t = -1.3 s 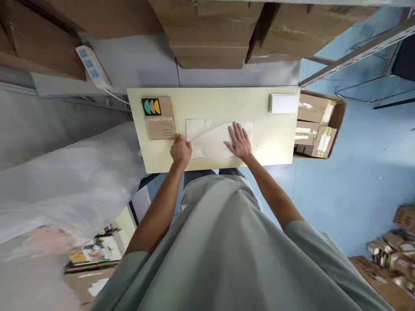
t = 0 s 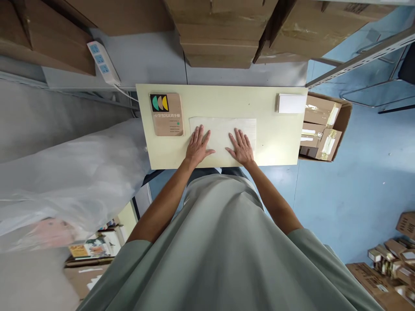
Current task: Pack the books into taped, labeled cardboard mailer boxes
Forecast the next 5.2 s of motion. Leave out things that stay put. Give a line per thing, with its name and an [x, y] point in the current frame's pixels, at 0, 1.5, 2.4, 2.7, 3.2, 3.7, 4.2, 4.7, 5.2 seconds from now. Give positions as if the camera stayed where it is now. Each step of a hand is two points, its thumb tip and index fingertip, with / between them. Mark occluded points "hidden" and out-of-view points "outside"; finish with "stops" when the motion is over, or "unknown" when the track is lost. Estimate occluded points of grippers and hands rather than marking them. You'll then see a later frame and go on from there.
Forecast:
brown book with colorful logo: [167, 115] [169, 120] [237, 138] stops
white foam wrapping sheet: [222, 138] [222, 138] [222, 138] [222, 138] [222, 138] [220, 138] [247, 136] [243, 136] [243, 134]
left hand: [216, 152]/[210, 130] [161, 131]/[161, 134] [231, 146]/[226, 149] [230, 145]/[226, 148] [214, 140]/[210, 140] [205, 143]/[202, 145] [249, 151]/[249, 151] [233, 152]/[237, 144] [242, 158]/[247, 153]
right hand: [225, 148]/[229, 134] [184, 130]/[187, 122] [244, 145]/[244, 144] [245, 145]/[245, 144] [246, 145]/[247, 145] [247, 145]/[249, 146] [248, 139]/[248, 146] [251, 140]/[249, 143] [251, 140]/[251, 141]

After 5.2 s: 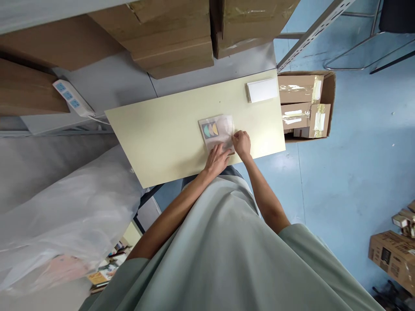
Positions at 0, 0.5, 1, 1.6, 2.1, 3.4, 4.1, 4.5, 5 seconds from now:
brown book with colorful logo: [217, 135] [216, 136] [207, 133] [192, 146] [181, 147] [131, 145] [139, 151] stops
white foam wrapping sheet: [218, 134] [216, 135] [206, 132] [188, 147] [178, 148] [130, 145] [139, 151] stops
left hand: [228, 157]/[232, 151] [231, 157]/[238, 158] [220, 133]/[214, 137] [180, 146]/[181, 148] [167, 149]/[168, 148] [127, 170]/[123, 162] [134, 243]/[134, 233] [143, 289]/[143, 278] [174, 283]/[158, 286]
right hand: [234, 136]/[233, 137] [232, 139]/[232, 140] [218, 143]/[216, 147] [203, 143]/[206, 139] [193, 149]/[191, 134] [162, 157]/[156, 141] [154, 194]/[142, 181] [152, 255]/[144, 241] [150, 309]/[147, 290]

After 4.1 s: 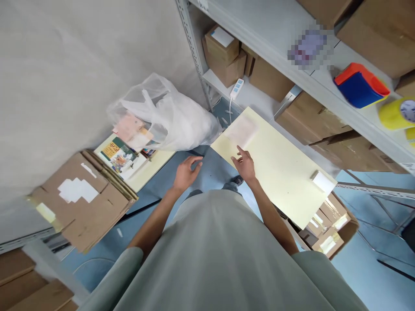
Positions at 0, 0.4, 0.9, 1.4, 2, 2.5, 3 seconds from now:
cardboard mailer box with white labels: [81, 200] [81, 200] [81, 200] [79, 203] [40, 221] outside outside
left hand: [200, 163]/[203, 160] [145, 192]/[151, 187] [118, 222]/[106, 209] [122, 221]/[110, 207] [34, 250]/[29, 234] outside outside
right hand: [232, 157]/[235, 146] [193, 180]/[197, 168] [138, 209]/[147, 196] [133, 217]/[139, 208] [125, 215]/[131, 208] [115, 201]/[123, 192] [194, 181]/[205, 168]

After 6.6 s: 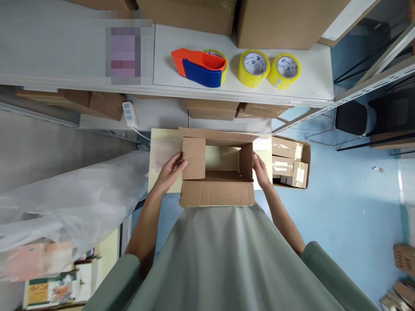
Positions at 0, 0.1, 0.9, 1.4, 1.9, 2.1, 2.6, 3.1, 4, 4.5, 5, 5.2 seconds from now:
orange and blue tape dispenser: [200, 68] [200, 68] [200, 68] [200, 68] [200, 68] [200, 68] [200, 68] [200, 68] [200, 68] [200, 67] [195, 83] [189, 116]
left hand: [186, 161]/[186, 151] [182, 165]/[181, 152] [190, 164]/[180, 147] [192, 164]/[184, 150] [191, 146]/[177, 120] [192, 146]/[189, 129] [189, 157]/[189, 154] [189, 156]/[189, 154] [181, 140]/[184, 136] [154, 117]/[165, 111] [116, 134]/[128, 125] [108, 143]/[117, 129]
right hand: [254, 159]/[251, 151] [253, 167]/[253, 155] [248, 164]/[253, 165] [246, 163]/[253, 162] [251, 145]/[263, 124] [248, 145]/[251, 132] [246, 159]/[246, 151] [243, 160]/[246, 150] [231, 136]/[236, 120] [196, 81]/[204, 61] [187, 97]/[205, 77] [180, 131]/[201, 109]

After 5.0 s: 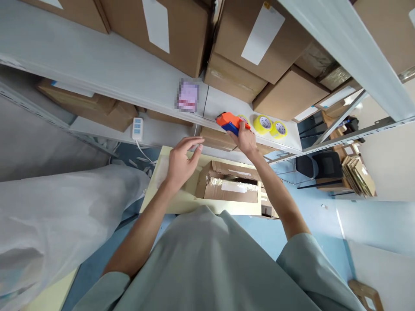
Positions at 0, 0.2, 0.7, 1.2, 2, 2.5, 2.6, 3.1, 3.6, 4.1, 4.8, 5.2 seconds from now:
cardboard mailer box with white labels: [228, 182] [228, 182] [228, 182] [228, 182] [228, 182] [228, 182] [228, 182] [226, 185] [229, 184] [229, 185] [234, 185] [237, 186]
orange and blue tape dispenser: [232, 124] [232, 143] [233, 171] [227, 182] [225, 172] [222, 174] [222, 173] [225, 177] [232, 179] [236, 182] [238, 183] [245, 184]
left hand: [202, 146]/[205, 141] [197, 150]/[199, 143] [210, 165]/[212, 161] [208, 171]/[207, 174] [201, 173]/[199, 178] [206, 177]/[204, 180] [206, 179]/[202, 180] [214, 189]/[216, 165] [216, 189]/[219, 174] [214, 187]/[218, 173] [217, 178]/[215, 180] [219, 178]/[217, 179]
right hand: [226, 131]/[238, 123] [226, 152]/[238, 140] [229, 184]/[237, 168] [222, 190]/[233, 179] [216, 173]/[237, 173] [215, 174]/[235, 175] [215, 174]/[235, 176] [217, 178]/[236, 178] [226, 179]/[243, 181] [229, 182]/[244, 183] [232, 185]/[241, 182] [241, 184]/[246, 184]

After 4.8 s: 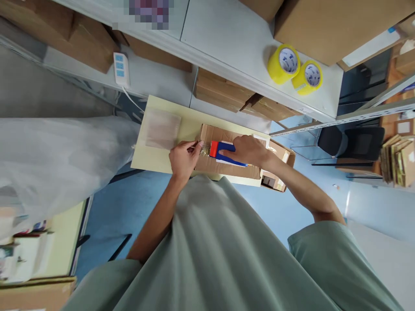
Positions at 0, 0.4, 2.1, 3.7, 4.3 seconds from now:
orange and blue tape dispenser: [228, 153] [231, 155] [260, 168] hidden [245, 90]
left hand: [202, 143]/[201, 145] [205, 143]/[206, 144] [200, 146]/[198, 147] [196, 140]/[194, 142] [228, 105]/[233, 96]
right hand: [217, 154]/[233, 152] [229, 155]/[240, 155] [256, 167]/[259, 169] unknown

